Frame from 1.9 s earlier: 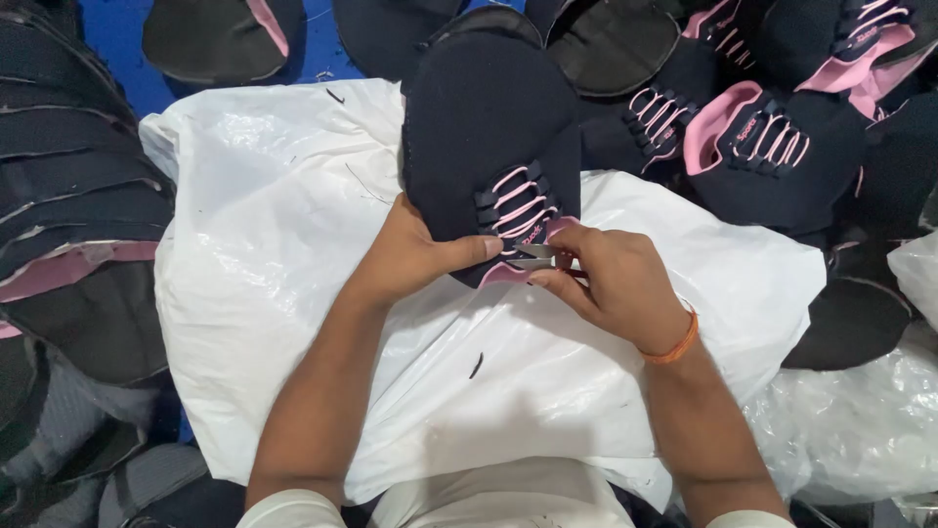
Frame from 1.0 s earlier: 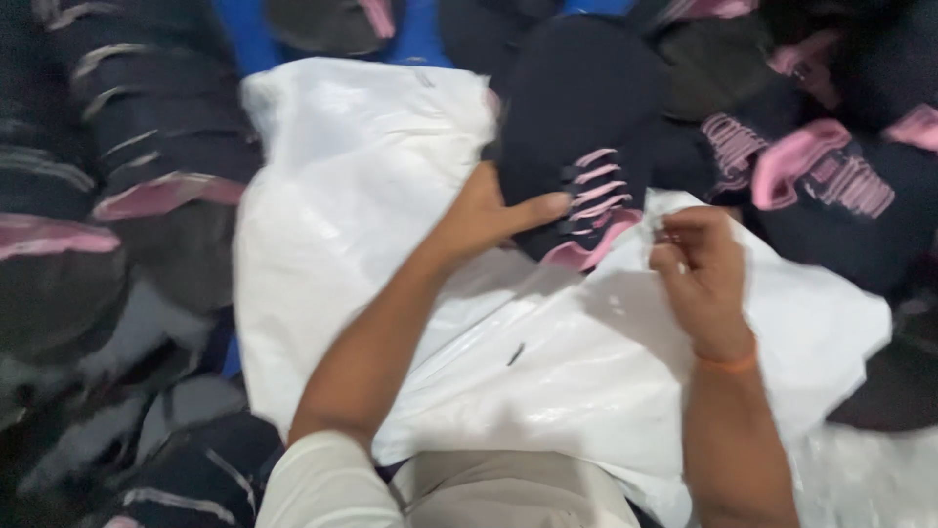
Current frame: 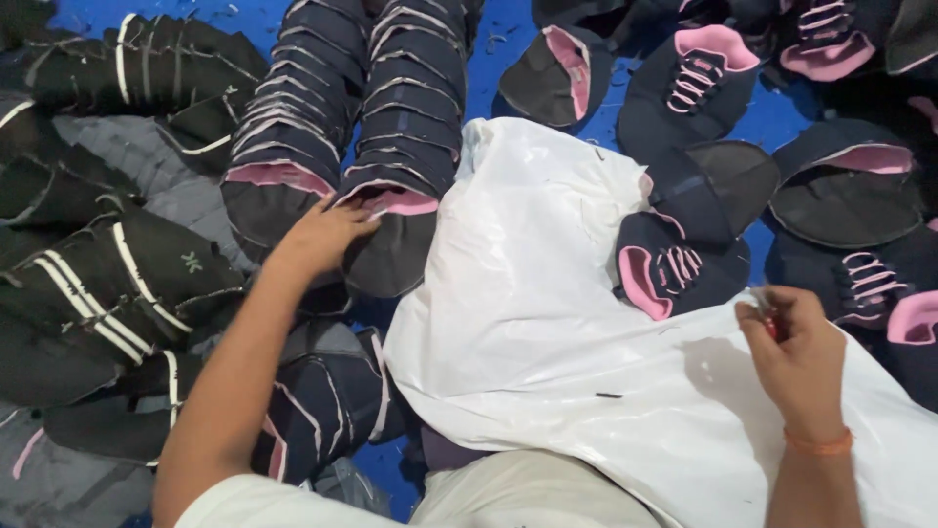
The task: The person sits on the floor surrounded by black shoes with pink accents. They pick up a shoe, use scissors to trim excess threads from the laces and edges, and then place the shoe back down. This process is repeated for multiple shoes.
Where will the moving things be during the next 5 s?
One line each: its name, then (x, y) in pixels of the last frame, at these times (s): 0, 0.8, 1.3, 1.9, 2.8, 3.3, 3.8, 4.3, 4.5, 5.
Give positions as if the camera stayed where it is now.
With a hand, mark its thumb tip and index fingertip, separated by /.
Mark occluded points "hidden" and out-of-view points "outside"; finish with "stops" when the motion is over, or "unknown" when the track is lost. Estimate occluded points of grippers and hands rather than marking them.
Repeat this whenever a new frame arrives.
red-handled thread snips: (771, 318) (733, 310) (807, 303) (844, 283) (784, 310) (819, 308) (834, 301) (837, 305) (859, 316) (790, 319)
navy shoe upper with pink laces: (393, 232) (371, 215) (362, 197) stops
navy shoe upper with pink laces: (714, 188) (714, 188) (714, 188) (715, 203) (722, 307) (708, 281) (716, 275) (716, 277) (740, 258) (743, 231)
left hand: (347, 236)/(374, 218) (358, 145)/(356, 145) (460, 155)/(477, 120) (699, 166)/(700, 170) (693, 306)/(730, 286) (683, 274)/(702, 257) (691, 254)/(694, 249) (691, 256)/(698, 254) (700, 244)/(700, 208) (674, 218)/(658, 187)
right hand: (743, 305)/(768, 295) (713, 314)/(733, 295) (785, 295)/(772, 288) (803, 279)/(819, 265) (737, 324)/(738, 268) (760, 316)/(758, 268) (773, 301)/(766, 261) (775, 301)/(771, 257) (784, 304)/(798, 276) (742, 292)/(757, 272)

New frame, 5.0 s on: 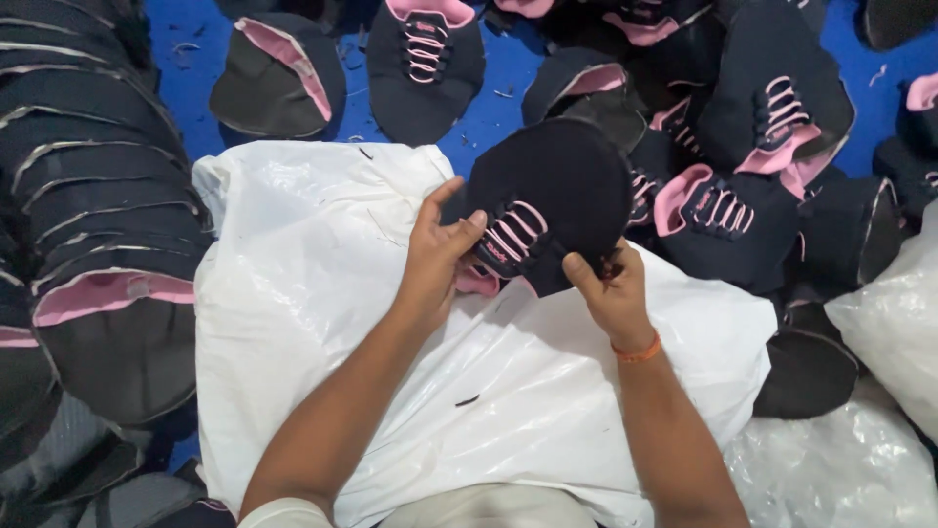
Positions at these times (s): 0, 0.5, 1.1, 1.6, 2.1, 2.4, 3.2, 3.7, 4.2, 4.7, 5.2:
red-handled thread snips: (610, 268) (599, 230) (545, 255) (533, 250) (539, 259) (539, 268) (538, 268) (553, 246) (543, 250) (630, 228) (594, 254)
navy shoe upper with pink laces: (545, 202) (516, 188) (540, 191) (539, 199) (533, 202) (532, 205) (533, 208) (537, 209) (541, 193) (539, 220) (498, 291)
left hand: (481, 218)/(458, 182) (481, 228)/(465, 192) (495, 241)/(499, 220) (495, 237)/(500, 221) (492, 237)/(500, 222) (491, 234)/(497, 221) (498, 236)/(505, 225) (489, 233)/(498, 220) (491, 240)/(495, 205) (487, 223)/(471, 164) (478, 236)/(474, 202)
right hand: (566, 258)/(571, 234) (580, 227)/(595, 217) (530, 267)/(554, 240) (524, 268)/(544, 242) (532, 272)/(553, 245) (525, 284)/(549, 254) (525, 286)/(544, 258) (548, 265)/(557, 242) (530, 268)/(551, 242) (648, 219)/(614, 239) (555, 330)/(550, 224)

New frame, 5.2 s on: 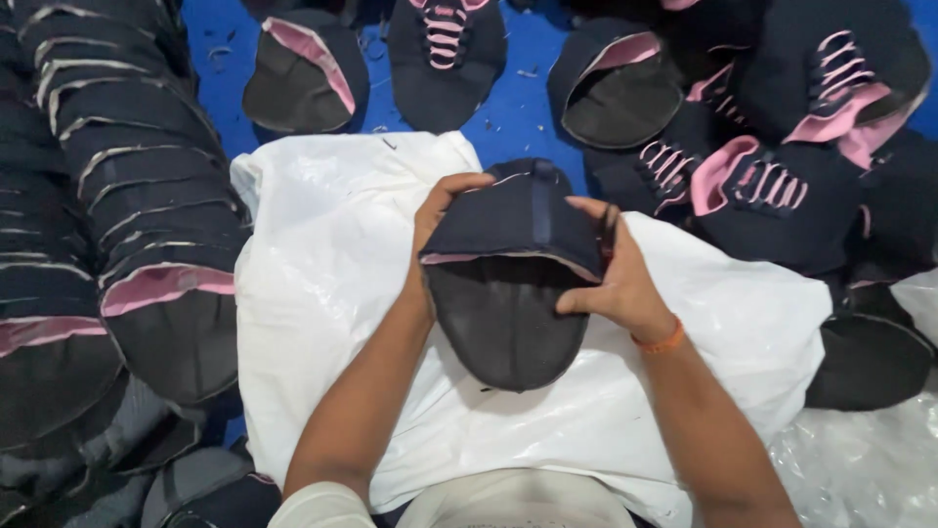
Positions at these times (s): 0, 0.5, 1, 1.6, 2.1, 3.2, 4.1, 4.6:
red-handled thread snips: (608, 232) (647, 223) (635, 202) (638, 192) hidden (578, 259) (626, 213) (586, 224)
navy shoe upper with pink laces: (510, 271) (544, 236) (547, 218) (546, 210) (520, 222) outside (27, 382) (27, 382)
navy shoe upper with pink laces: (458, 186) (458, 186) (458, 186) (458, 186) (458, 186) (458, 186) (500, 214) (545, 130)
left hand: (490, 216)/(485, 182) (514, 261)/(508, 201) (505, 258)/(505, 211) (502, 259)/(493, 202) (549, 297)/(519, 250) (2, 285)/outside (482, 173)/(458, 154) (448, 124)/(454, 151)
right hand: (567, 310)/(563, 203) (589, 232)/(627, 192) (594, 235)/(595, 209) (583, 239)/(594, 189) (538, 260)/(590, 218) (547, 253)/(553, 241) (606, 198)/(605, 196) (543, 230)/(552, 199)

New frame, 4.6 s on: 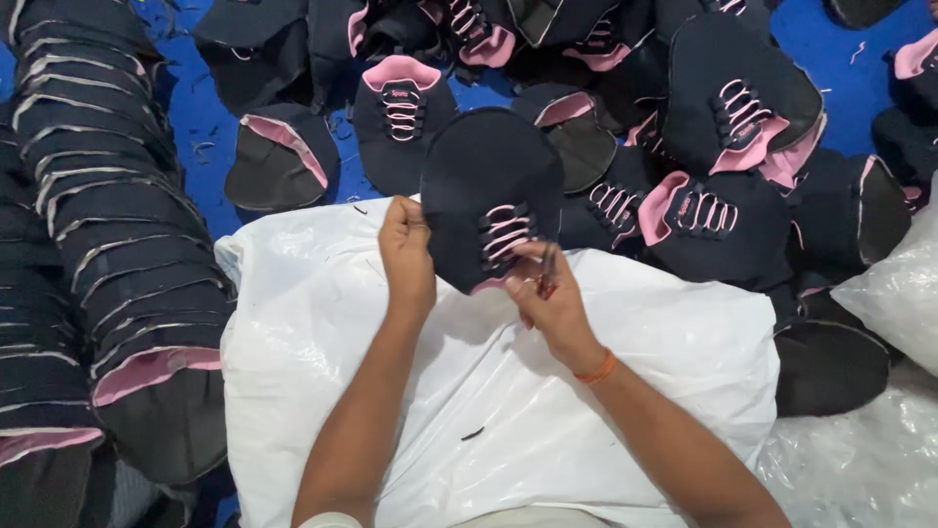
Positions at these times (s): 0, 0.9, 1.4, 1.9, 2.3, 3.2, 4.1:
red-handled thread snips: (547, 274) (528, 293) (518, 274) (593, 256) (652, 269) (626, 267) (640, 276)
navy shoe upper with pink laces: (491, 198) (496, 224) (497, 233) (486, 238) (546, 266) (540, 278) (539, 281)
left hand: (416, 202)/(423, 224) (445, 232)/(452, 241) (483, 262)/(485, 262) (388, 216)/(415, 216) (497, 311)/(513, 277) (509, 305)/(525, 280) (501, 341)/(512, 285)
right hand: (508, 284)/(514, 255) (517, 296)/(517, 279) (509, 288)/(525, 266) (575, 247)/(584, 243) (607, 278)/(598, 226) (604, 277)/(578, 240) (594, 293)/(593, 246)

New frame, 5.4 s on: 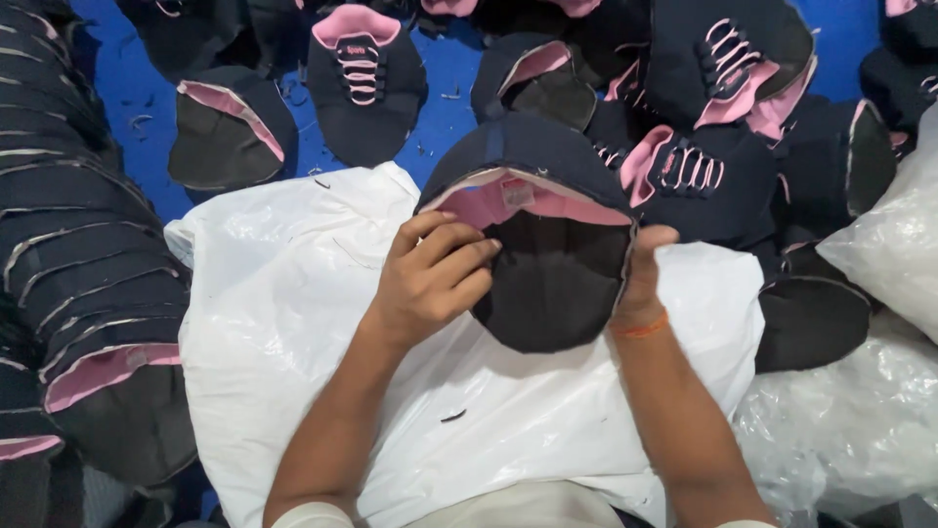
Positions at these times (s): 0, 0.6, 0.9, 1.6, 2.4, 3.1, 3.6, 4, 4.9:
red-handled thread snips: hidden hidden (614, 204) (612, 207) (609, 202) (572, 218) (547, 230) (537, 237) (512, 235)
navy shoe upper with pink laces: (539, 235) (526, 219) (519, 228) (520, 224) (516, 219) (486, 199) (20, 476) (39, 451) outside
left hand: (484, 269)/(477, 274) (454, 208)/(405, 145) (460, 209)/(443, 156) (458, 212)/(445, 159) (463, 205)/(449, 169) (524, 243)/(500, 179) (55, 378)/(66, 405) (47, 378)/(42, 391) outside
right hand: (618, 233)/(575, 188) (577, 229)/(576, 188) (562, 241)/(564, 203) (568, 224)/(569, 198) (567, 222)/(569, 197) (533, 223)/(555, 190) (509, 227)/(514, 214) (503, 235)/(509, 223) (494, 245)/(490, 228)

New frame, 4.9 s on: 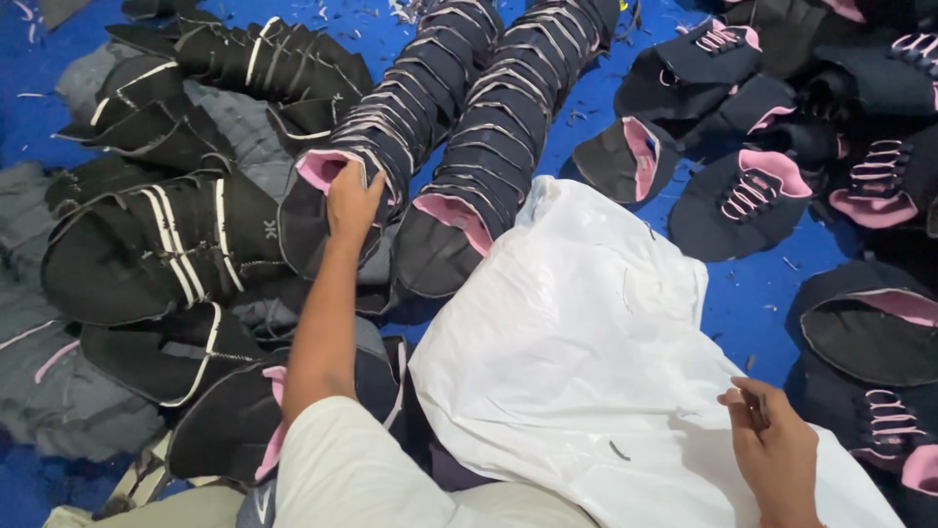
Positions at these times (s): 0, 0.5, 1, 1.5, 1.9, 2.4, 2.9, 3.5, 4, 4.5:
red-handled thread snips: (756, 406) (762, 412) (789, 429) (839, 449) (860, 453) outside (869, 444) (925, 461) (933, 477) (859, 449)
navy shoe upper with pink laces: outside outside outside outside outside (848, 383) (825, 358) (865, 371) (873, 388) (804, 358)
left hand: (384, 176)/(363, 165) (382, 203)/(376, 202) (531, 201)/(528, 199) (818, 344)/(829, 321) outside (756, 334)/(790, 327) (729, 364)/(754, 346) (745, 379)/(758, 365) (741, 352)/(710, 360) (702, 328)/(732, 344)
right hand: (733, 398)/(741, 384) (736, 400)/(745, 385) (777, 409)/(774, 396) (836, 430)/(819, 414) (860, 428)/(836, 411) (932, 456)/outside (810, 403)/(814, 397) (873, 413)/(892, 388) (887, 429)/(892, 412) (794, 408)/(824, 377)

